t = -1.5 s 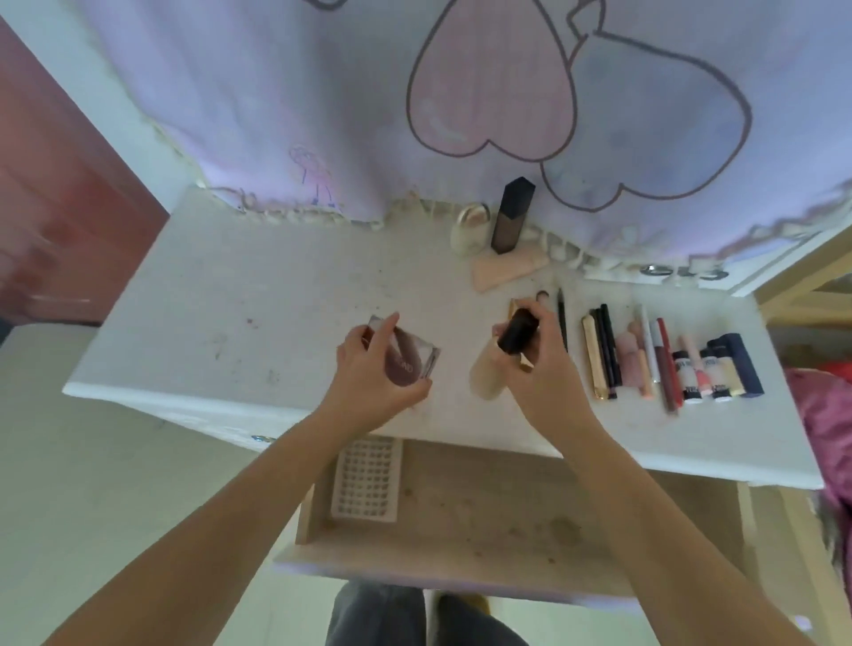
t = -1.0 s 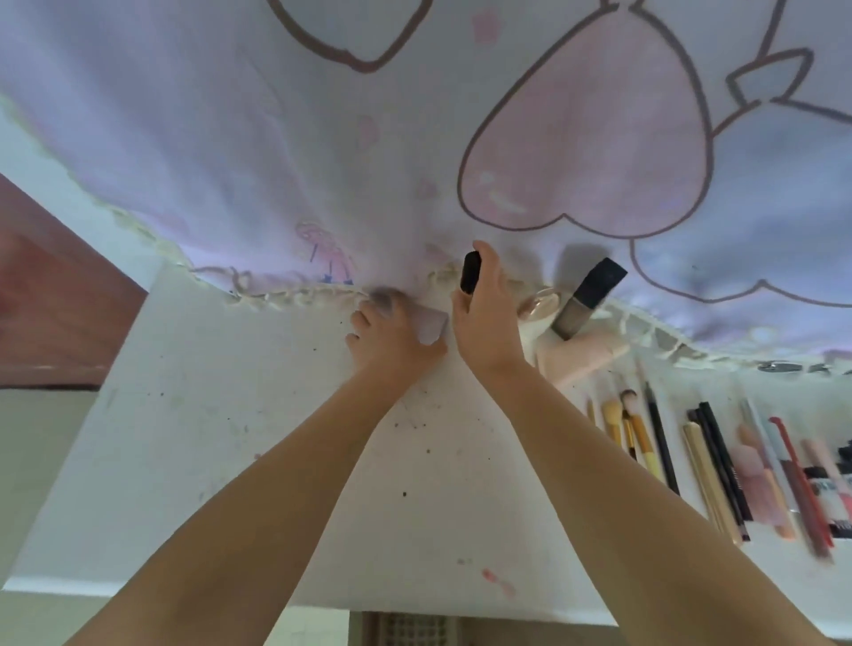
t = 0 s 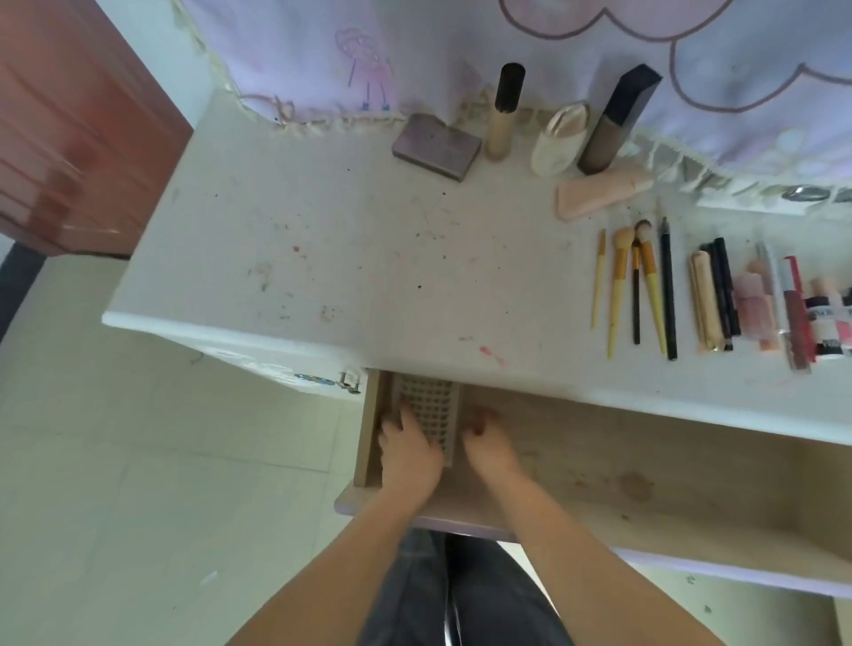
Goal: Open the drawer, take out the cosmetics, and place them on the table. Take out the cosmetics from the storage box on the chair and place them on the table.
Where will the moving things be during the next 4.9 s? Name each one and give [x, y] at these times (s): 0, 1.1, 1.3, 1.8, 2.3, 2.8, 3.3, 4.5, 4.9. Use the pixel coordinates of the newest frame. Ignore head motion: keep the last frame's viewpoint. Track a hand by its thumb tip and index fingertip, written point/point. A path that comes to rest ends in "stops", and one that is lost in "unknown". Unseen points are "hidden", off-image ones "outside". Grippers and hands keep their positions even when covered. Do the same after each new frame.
clear false eyelash box: [426, 410] [316, 275] [307, 189] [330, 161] [323, 160] stops
wooden drawer with lilac front: [612, 486] [612, 486] [612, 486] [612, 486] [612, 486] [612, 486] [640, 500] [635, 465] [635, 465]
left hand: [424, 436]/[399, 397] [268, 261]/[278, 258] [267, 177]/[268, 177] [300, 159]/[293, 165] [386, 270]/[391, 257] [504, 537]/[510, 573] [486, 492]/[465, 497] [562, 335]/[560, 346] [605, 325]/[602, 254]
right hand: [464, 426]/[469, 412] [351, 263]/[346, 279] [324, 179]/[344, 172] [356, 155]/[370, 148] [470, 269]/[465, 259] [691, 586]/[671, 604] [757, 532]/[732, 533] [750, 344]/[731, 346] [711, 357]/[742, 294]

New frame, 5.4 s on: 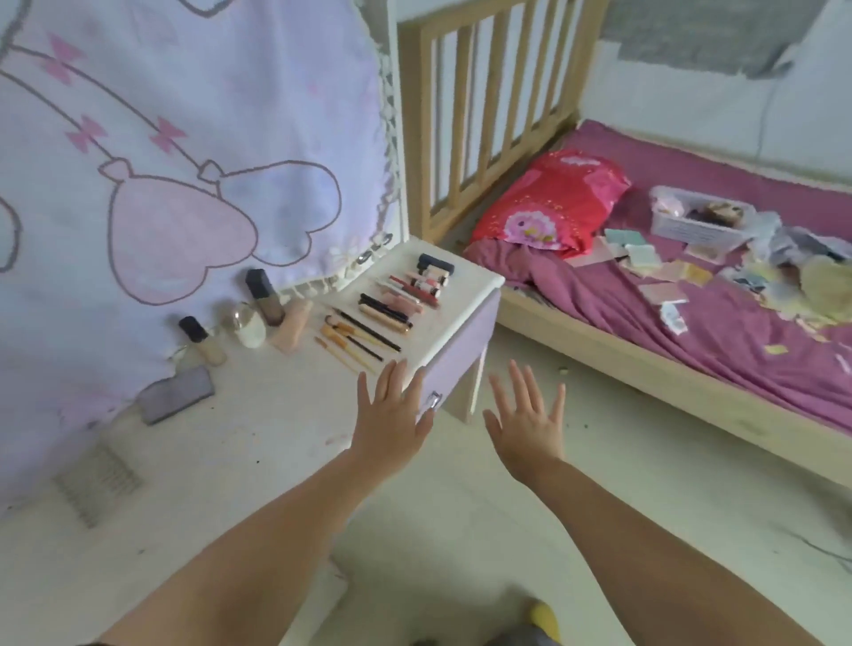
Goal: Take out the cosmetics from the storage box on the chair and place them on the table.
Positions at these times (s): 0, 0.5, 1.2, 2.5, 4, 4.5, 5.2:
left hand: [427, 413]/[416, 386] outside unknown
right hand: [493, 409]/[497, 367] outside unknown

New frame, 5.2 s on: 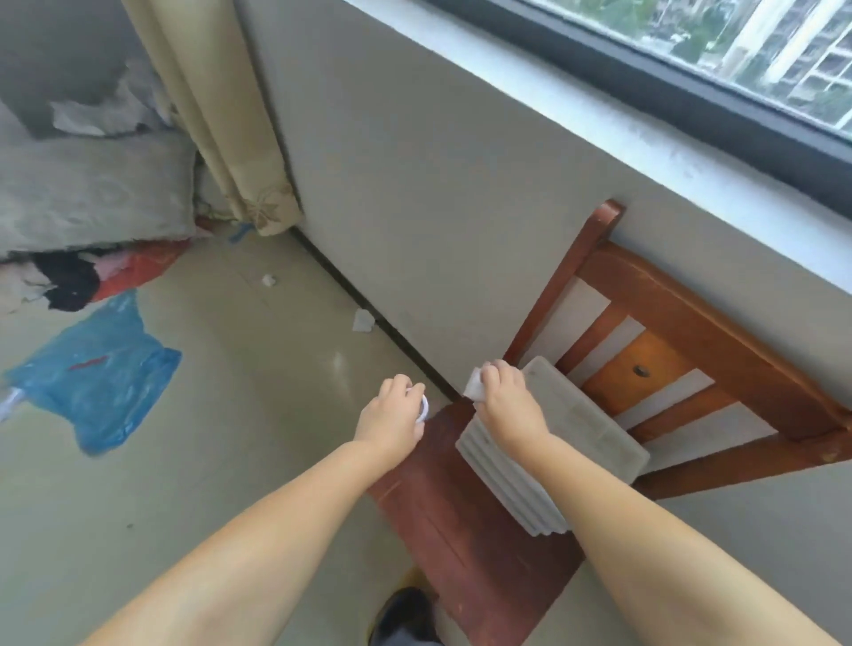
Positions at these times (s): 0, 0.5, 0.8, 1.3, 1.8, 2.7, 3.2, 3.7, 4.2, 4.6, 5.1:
small round white jar: [422, 408] outside hidden hidden hidden hidden hidden hidden hidden hidden hidden
pink square blush case: [474, 386] outside outside hidden hidden hidden hidden hidden hidden hidden hidden
left hand: [418, 414]/[418, 384] outside outside unknown
right hand: [484, 398]/[485, 370] outside outside unknown

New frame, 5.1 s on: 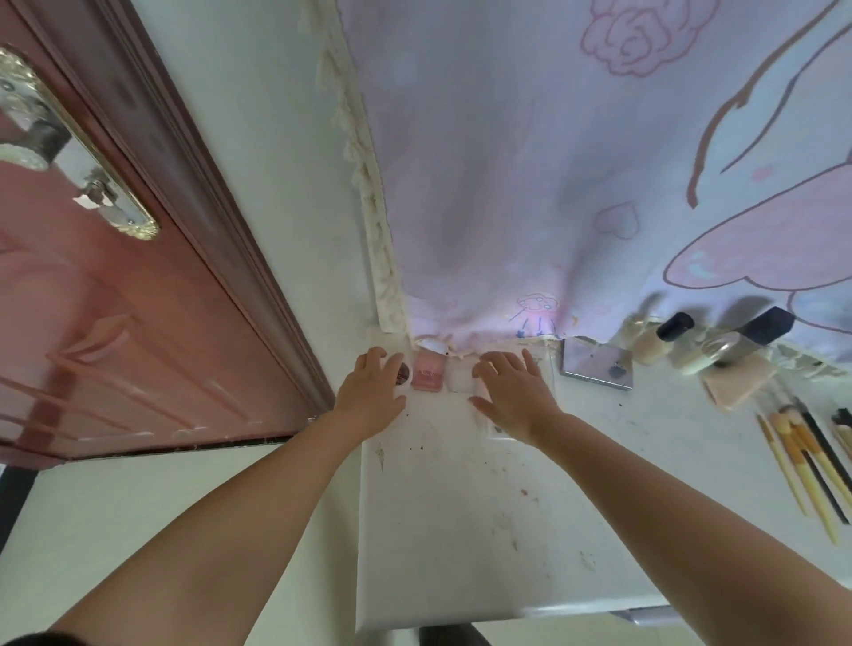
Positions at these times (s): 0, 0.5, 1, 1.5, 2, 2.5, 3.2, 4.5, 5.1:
small round white jar: [401, 373] [379, 436] hidden hidden hidden hidden hidden hidden hidden
left hand: [403, 391]/[399, 351] [513, 562]/[501, 494] outside unknown
right hand: [470, 392]/[472, 367] [583, 598]/[612, 534] unknown

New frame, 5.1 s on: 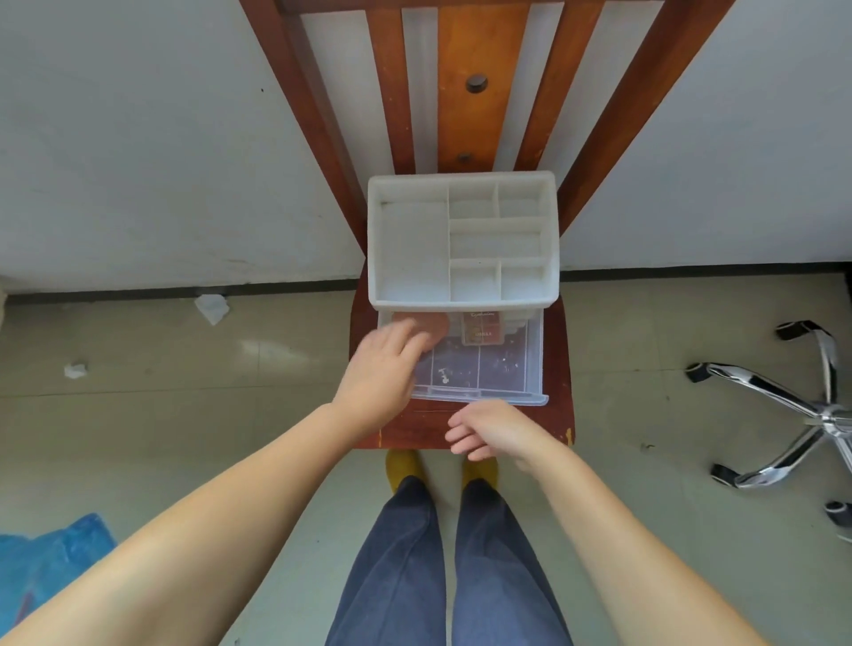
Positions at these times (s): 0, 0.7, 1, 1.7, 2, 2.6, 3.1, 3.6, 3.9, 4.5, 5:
clear plastic storage box drawer: [466, 360] [466, 360] [466, 360] [467, 345] [459, 331] stops
round pink compact: [426, 325] [437, 329] [452, 331] [435, 413] [429, 360] [286, 544] outside outside hidden hidden hidden
small clear eyeshadow case: [482, 328] [472, 341] [481, 367] [497, 400] [486, 350] [341, 487] outside outside outside hidden hidden
left hand: [401, 366]/[421, 340] [441, 346]/[425, 309] [450, 351]/[437, 315] [442, 440]/[423, 364] [432, 383]/[413, 309] [314, 556]/[261, 489] outside outside outside unknown
right hand: [465, 415]/[448, 421] [467, 354]/[476, 316] [468, 379]/[472, 340] [491, 414]/[483, 357] [481, 365]/[476, 307] [344, 505]/[310, 440] outside outside outside unknown

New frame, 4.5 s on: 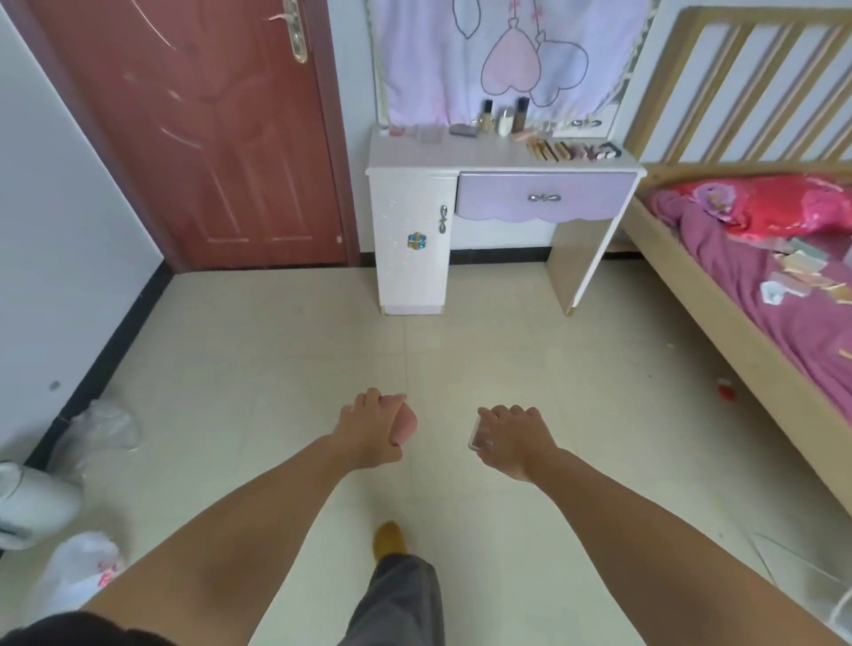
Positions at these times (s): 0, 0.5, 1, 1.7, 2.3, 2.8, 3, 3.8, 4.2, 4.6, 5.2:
round pink compact: [403, 424] [393, 234] [393, 155] [386, 130] [381, 129] hidden hidden hidden hidden hidden hidden
small clear eyeshadow case: [478, 434] [447, 258] [428, 169] [402, 144] hidden hidden hidden hidden hidden hidden hidden
left hand: [398, 444]/[401, 392] [387, 257]/[390, 226] [393, 174]/[384, 155] [391, 145]/[382, 138] [416, 126]/[414, 120] [520, 193]/[536, 192] [531, 261]/[554, 264] outside outside unknown
right hand: [479, 444]/[483, 415] [443, 259]/[450, 247] [426, 171]/[429, 163] [401, 146]/[402, 140] [423, 132]/[432, 127] [526, 189]/[545, 219] [529, 261]/[543, 306] outside outside unknown

